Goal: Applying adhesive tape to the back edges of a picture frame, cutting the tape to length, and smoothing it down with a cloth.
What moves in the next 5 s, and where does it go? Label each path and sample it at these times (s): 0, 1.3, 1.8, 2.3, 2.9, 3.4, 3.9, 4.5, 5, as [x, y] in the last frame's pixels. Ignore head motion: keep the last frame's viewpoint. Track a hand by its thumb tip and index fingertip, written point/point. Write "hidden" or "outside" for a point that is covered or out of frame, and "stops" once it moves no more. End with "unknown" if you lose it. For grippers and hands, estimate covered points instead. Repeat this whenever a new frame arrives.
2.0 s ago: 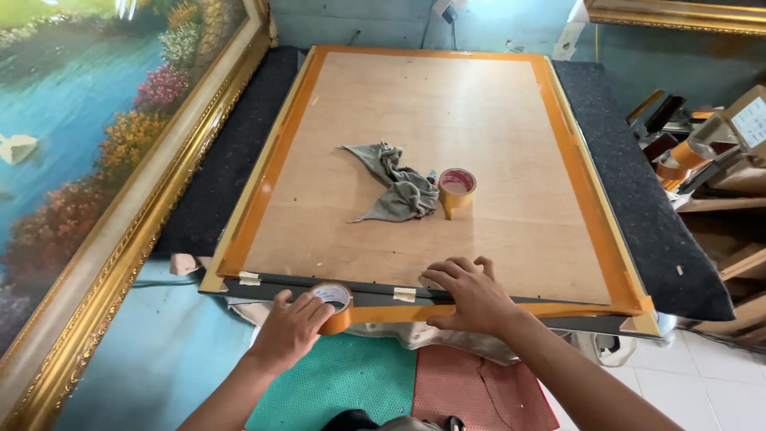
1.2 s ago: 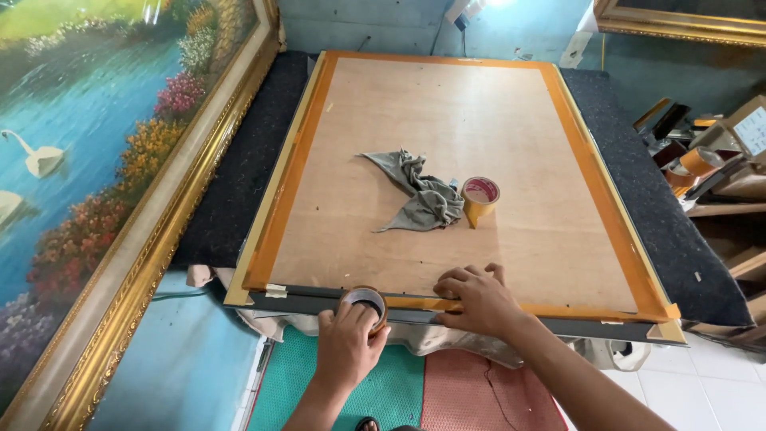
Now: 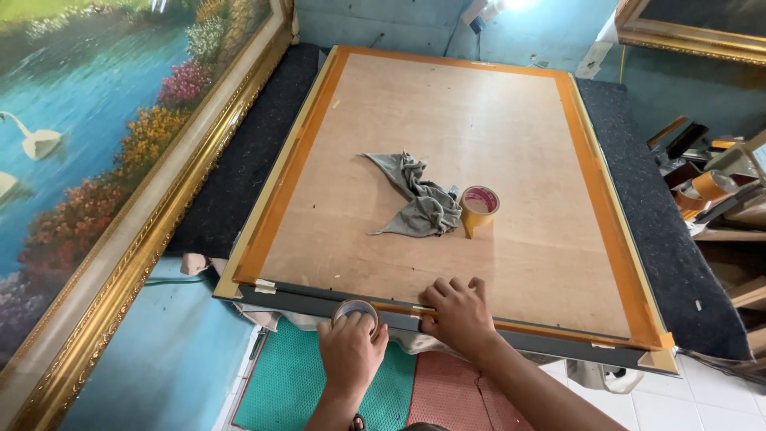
brown packing tape roll: [356, 318] [354, 323] [262, 301] [194, 270] [180, 261] [185, 255] [185, 252] stops
left hand: [385, 322]/[369, 335] [363, 355]/[346, 342] [237, 319]/[252, 319] [191, 293]/[191, 283] [198, 283]/[189, 282] [204, 277]/[193, 276] [206, 275]/[193, 272] [199, 274]/[190, 273] [198, 266]/[187, 265]
right hand: [430, 312]/[430, 301] [411, 327]/[419, 286] [386, 339]/[399, 293] [245, 294]/[272, 257] [223, 291]/[245, 262] [223, 289]/[245, 260] [245, 286]/[253, 262] [217, 276]/[254, 254] [241, 284]/[254, 259]

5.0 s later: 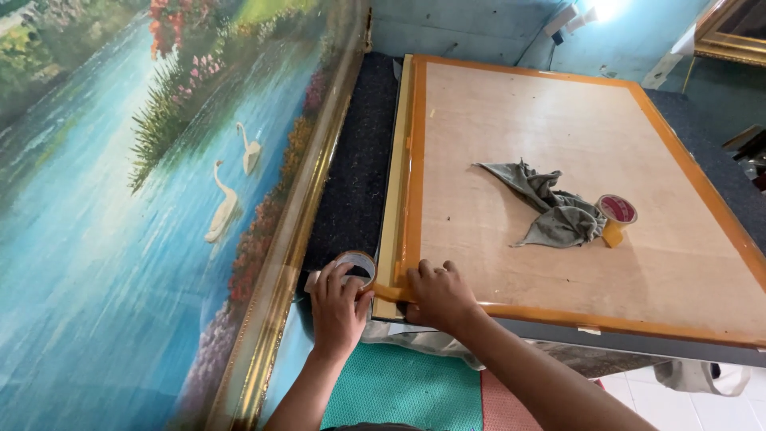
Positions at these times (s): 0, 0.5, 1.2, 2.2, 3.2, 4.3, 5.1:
brown packing tape roll: [353, 271] [362, 265] [379, 271] [404, 265] [370, 273] [350, 292] [332, 281]
red utility knife: hidden hidden hidden [577, 224] [452, 314] [387, 351] [391, 340]
left hand: [370, 289]/[360, 289] [369, 289]/[362, 273] [404, 291]/[396, 267] [488, 305]/[472, 283] [383, 310]/[366, 260] [365, 304]/[351, 267] [346, 291]/[327, 252]
right hand: [407, 306]/[414, 279] [434, 307]/[427, 285] [564, 284]/[564, 282] [580, 234]/[581, 243] [450, 292]/[432, 296] [380, 333]/[371, 344] [385, 318]/[371, 322]

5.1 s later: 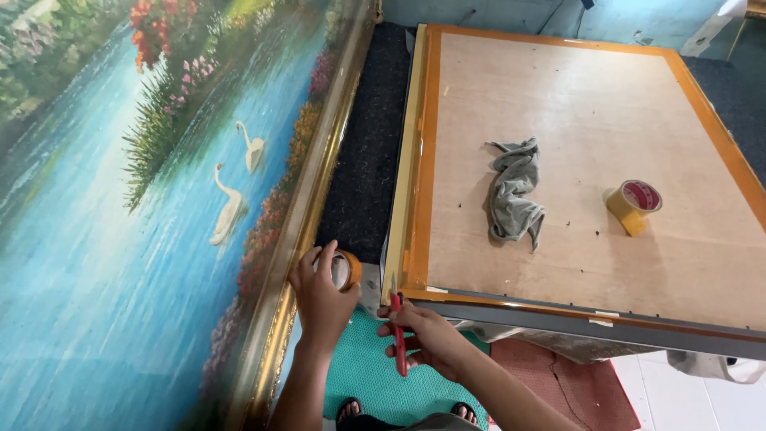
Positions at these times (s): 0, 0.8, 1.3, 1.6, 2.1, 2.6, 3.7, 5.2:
brown packing tape roll: [341, 271] [421, 241] stops
red utility knife: [399, 332] [467, 316] [463, 322] [466, 324] [464, 325] [461, 321] [455, 324] [466, 330]
left hand: [356, 282]/[336, 243] [379, 283]/[401, 274] [398, 287]/[395, 288] [394, 289]/[389, 270] [394, 291]/[392, 286] [393, 286]/[393, 284] [405, 311]/[397, 291] [407, 289]/[408, 290]
right hand: [393, 311]/[379, 313] [456, 309]/[442, 302] [451, 315]/[438, 309] [452, 317]/[440, 312] [451, 318]/[439, 312] [447, 312]/[436, 307] [442, 315]/[431, 309] [452, 321]/[442, 314]

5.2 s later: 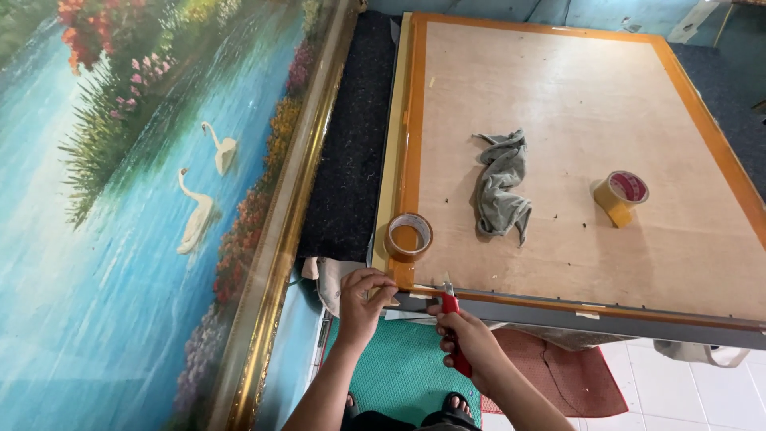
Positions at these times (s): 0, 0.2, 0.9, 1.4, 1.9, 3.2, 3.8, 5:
red utility knife: [454, 327] [453, 325] [461, 280] [454, 274] [468, 274] [655, 351] [739, 357] outside
left hand: [394, 287]/[395, 287] [396, 284]/[395, 285] [395, 283]/[393, 286] [392, 278]/[381, 272] [391, 271]/[387, 270] [580, 353]/[571, 307] [637, 355]/[643, 312] outside
right hand: [439, 318]/[430, 311] [440, 317]/[431, 311] [452, 289]/[459, 283] [447, 282]/[456, 277] [460, 287]/[468, 278] [638, 346]/[631, 347] [719, 346]/[712, 346] outside

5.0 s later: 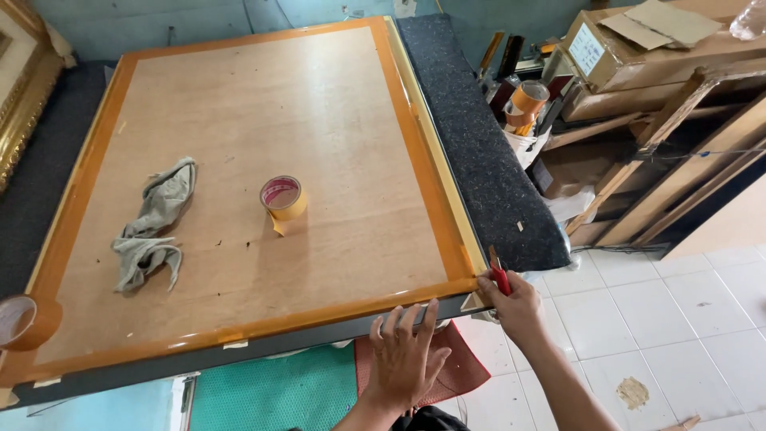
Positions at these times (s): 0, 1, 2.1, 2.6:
red utility knife: [499, 277] [502, 267] [494, 281] [484, 291]
left hand: [450, 347]/[435, 303] [454, 361]/[449, 310] [465, 338]/[470, 289] [464, 331]/[463, 285]

